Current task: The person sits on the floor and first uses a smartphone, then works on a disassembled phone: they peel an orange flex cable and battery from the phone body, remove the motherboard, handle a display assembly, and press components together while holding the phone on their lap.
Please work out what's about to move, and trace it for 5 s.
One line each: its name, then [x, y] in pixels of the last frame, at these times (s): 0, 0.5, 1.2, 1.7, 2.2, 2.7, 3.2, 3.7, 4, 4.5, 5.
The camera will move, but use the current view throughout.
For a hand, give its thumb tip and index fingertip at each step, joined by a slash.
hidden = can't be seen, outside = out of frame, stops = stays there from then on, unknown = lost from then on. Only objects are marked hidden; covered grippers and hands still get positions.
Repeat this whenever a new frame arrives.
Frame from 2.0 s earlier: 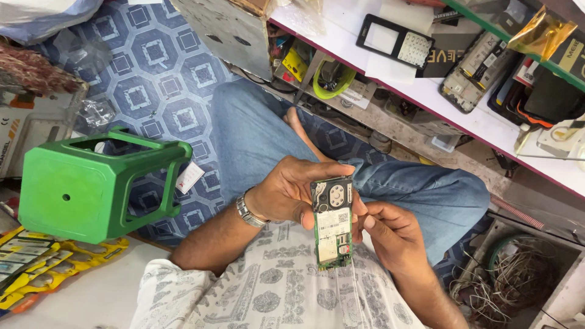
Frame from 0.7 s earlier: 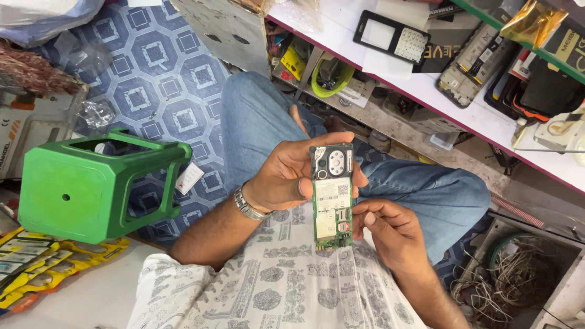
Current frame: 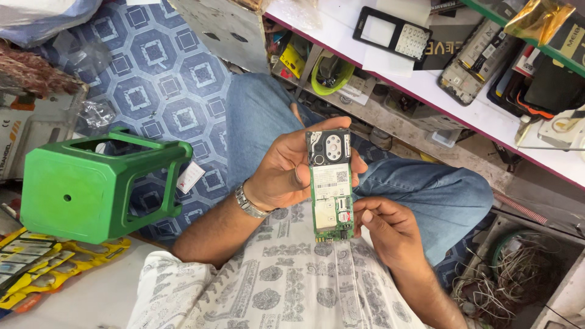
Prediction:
green keypad phone circuit board with screen: [330, 185] [366, 177] [374, 193] [373, 195] [366, 189] [369, 189] [368, 189] [364, 184] [359, 191] [345, 166] [348, 165]
left hand: [300, 172]/[345, 123] [364, 192]/[372, 137] [365, 185]/[377, 150] [361, 183]/[376, 153] [357, 176]/[369, 146] [358, 180]/[372, 151] [359, 176]/[373, 149] [356, 185]/[368, 144] [355, 189]/[373, 150] [348, 181]/[346, 144] [348, 184]/[350, 146]
right hand: [368, 215]/[355, 207] [369, 203]/[380, 177] [386, 200]/[371, 179] [383, 212]/[368, 179] [376, 213]/[366, 177] [374, 208]/[367, 183] [374, 210]/[368, 182] [369, 201]/[360, 181] [366, 189]/[355, 178] [346, 177]/[343, 165] outside

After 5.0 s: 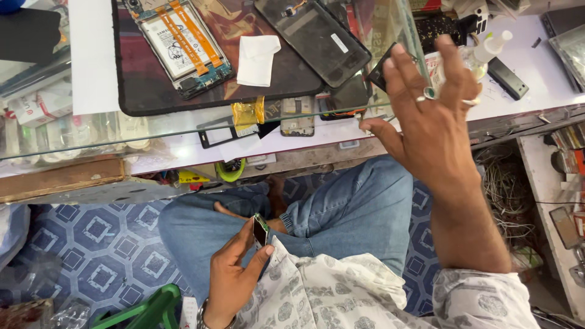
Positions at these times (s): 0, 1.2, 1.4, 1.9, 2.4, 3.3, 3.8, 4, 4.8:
green keypad phone circuit board with screen: [261, 234] [256, 248] [256, 252] [255, 243] [255, 242] [253, 239] [255, 239] [256, 241] [260, 241]
flat black phone battery: [388, 68] [270, 252] [261, 255] [260, 244] [261, 245] [257, 243] [260, 242] [263, 245] [267, 247]
left hand: [270, 249]/[254, 219] [243, 261]/[266, 233] [242, 259]/[264, 238] [238, 245]/[263, 227] [238, 247]/[263, 227] [234, 245]/[259, 226] [235, 242]/[264, 224] [237, 246]/[267, 222] [240, 248]/[270, 228]
right hand: [374, 124]/[395, 73] [278, 246]/[264, 236] [264, 246]/[256, 232] [274, 254]/[254, 225] [275, 258]/[255, 225] [280, 272]/[254, 223] [279, 288]/[255, 222] [282, 293]/[254, 224] [286, 293]/[260, 224]

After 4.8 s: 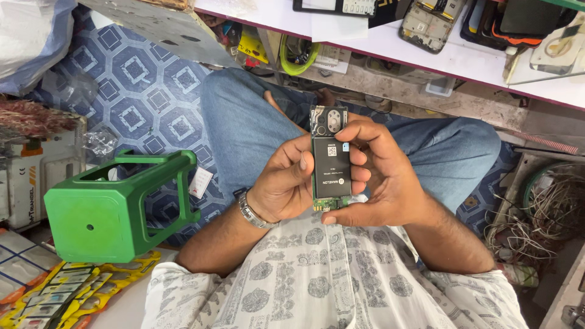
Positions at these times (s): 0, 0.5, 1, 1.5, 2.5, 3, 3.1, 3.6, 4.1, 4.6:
green keypad phone circuit board with screen: [330, 158] [329, 157] [330, 161] [334, 170] [334, 176] [333, 167] [335, 160] [334, 180] stops
flat black phone battery: [332, 167] [330, 166] [330, 169] [334, 178] [333, 181] [334, 167] [338, 160] hidden hidden hidden
left hand: [305, 155]/[344, 148] [304, 154]/[343, 145] [302, 159]/[342, 149] [309, 169]/[346, 158] [307, 164]/[343, 157] [307, 152]/[333, 152] [303, 149]/[328, 155] [327, 182]/[338, 162] [337, 190]/[348, 176] [337, 189]/[346, 174]
right hand: [333, 225]/[342, 138] [331, 224]/[342, 137] [331, 224]/[342, 141] [330, 233]/[351, 146] [336, 232]/[358, 159] [354, 220]/[354, 154] [360, 206]/[354, 150] [364, 193]/[332, 162] [362, 196]/[332, 166] [359, 193]/[329, 166]

